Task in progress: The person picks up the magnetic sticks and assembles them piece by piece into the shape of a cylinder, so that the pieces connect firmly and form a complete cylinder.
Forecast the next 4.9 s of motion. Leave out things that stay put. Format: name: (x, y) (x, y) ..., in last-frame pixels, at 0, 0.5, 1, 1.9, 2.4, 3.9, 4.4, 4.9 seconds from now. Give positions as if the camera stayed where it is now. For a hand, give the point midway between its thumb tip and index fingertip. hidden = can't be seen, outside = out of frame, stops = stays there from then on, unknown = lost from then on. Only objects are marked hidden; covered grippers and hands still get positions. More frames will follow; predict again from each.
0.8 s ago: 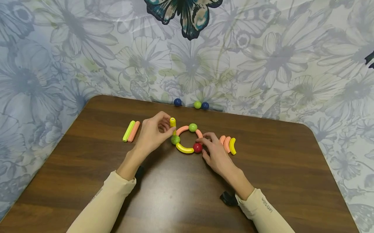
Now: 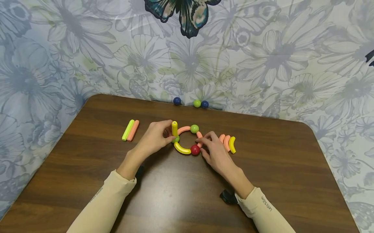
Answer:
yellow straight magnetic stick: (175, 129) (175, 126) (176, 124) (191, 120) (191, 120) (198, 122) stops
lime straight magnetic stick: (128, 130) (128, 130) (128, 130) (128, 130) (125, 123) (172, 126) stops
left hand: (171, 135) (170, 134) (156, 127) (124, 129) (121, 124) (168, 128) (170, 133) (170, 134)
right hand: (193, 146) (192, 148) (191, 149) (186, 153) (201, 141) (190, 152) (192, 150) (193, 148)

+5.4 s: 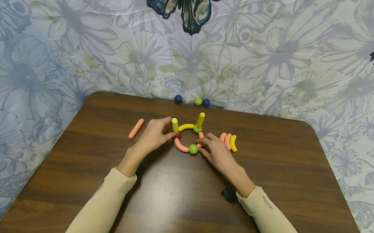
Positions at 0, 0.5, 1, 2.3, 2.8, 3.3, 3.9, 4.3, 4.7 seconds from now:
lime straight magnetic stick: (175, 126) (177, 125) (176, 122) (181, 118) stops
pink straight magnetic stick: (136, 128) (136, 128) (136, 128) (139, 127) (166, 123) (188, 137) stops
left hand: (171, 132) (173, 131) (172, 129) (134, 131) (163, 127) (185, 140) (185, 144) (181, 136) (169, 116)

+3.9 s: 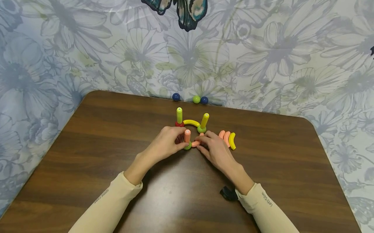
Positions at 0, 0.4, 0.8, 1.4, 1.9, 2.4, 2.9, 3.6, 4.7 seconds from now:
blue magnetic ball: (176, 97) (176, 97) (176, 97) (176, 97) (177, 98) (174, 102) (173, 92) (179, 103) (182, 103)
left hand: (183, 143) (179, 134) (166, 115) (167, 97) (174, 98) (172, 102) (172, 92) (178, 106) (178, 99)

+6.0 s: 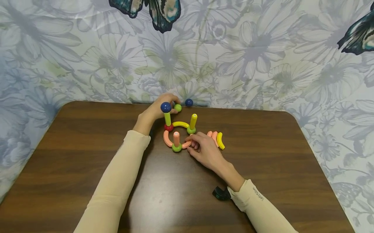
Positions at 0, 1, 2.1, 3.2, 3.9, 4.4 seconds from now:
ring of curved magnetic sticks and balls: (179, 136) (177, 129) (172, 125) stops
yellow straight magnetic stick: (193, 122) (192, 117) (185, 116) stops
lime straight magnetic stick: (168, 118) (169, 110) (167, 103) stops
pink straight magnetic stick: (176, 139) (170, 130) (161, 122) stops
blue magnetic ball: (166, 107) (167, 98) (165, 91) stops
green magnetic ball: (178, 108) (145, 94) (158, 113) stops
left hand: (174, 108) (143, 94) (156, 114) (148, 117) (152, 122) (152, 122)
right hand: (182, 146) (177, 140) (167, 135) (176, 135) (193, 109) (183, 99)

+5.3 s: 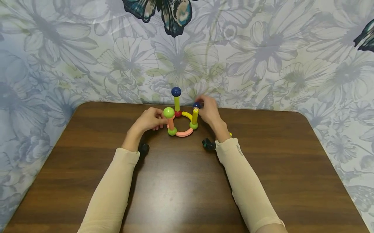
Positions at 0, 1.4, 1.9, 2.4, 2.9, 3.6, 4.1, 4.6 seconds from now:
green magnetic ball: (168, 113) (168, 113) (168, 113) (168, 113) (170, 114) (173, 116) stops
right hand: (191, 104) (193, 106) (191, 104) (191, 103) (200, 99) (224, 116) (225, 136) (229, 138)

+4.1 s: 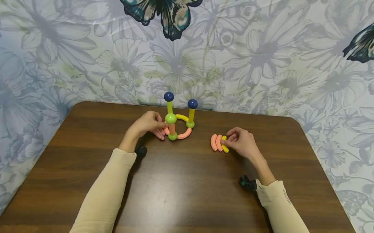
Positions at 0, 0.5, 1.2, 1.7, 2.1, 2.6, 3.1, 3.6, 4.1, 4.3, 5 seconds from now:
yellow curved magnetic stick: (224, 144) (230, 141) (218, 126) (198, 123) (191, 123) (187, 121) (184, 120) (185, 117) (184, 117) (184, 117) (187, 116)
left hand: (160, 126) (160, 128) (160, 128) (160, 128) (160, 128) (160, 128) (160, 128) (160, 128) (161, 128) (161, 128) (166, 119)
right hand: (221, 139) (224, 141) (211, 127) (190, 124) (185, 125) (182, 123) (179, 122) (180, 117) (180, 117) (179, 117) (183, 116)

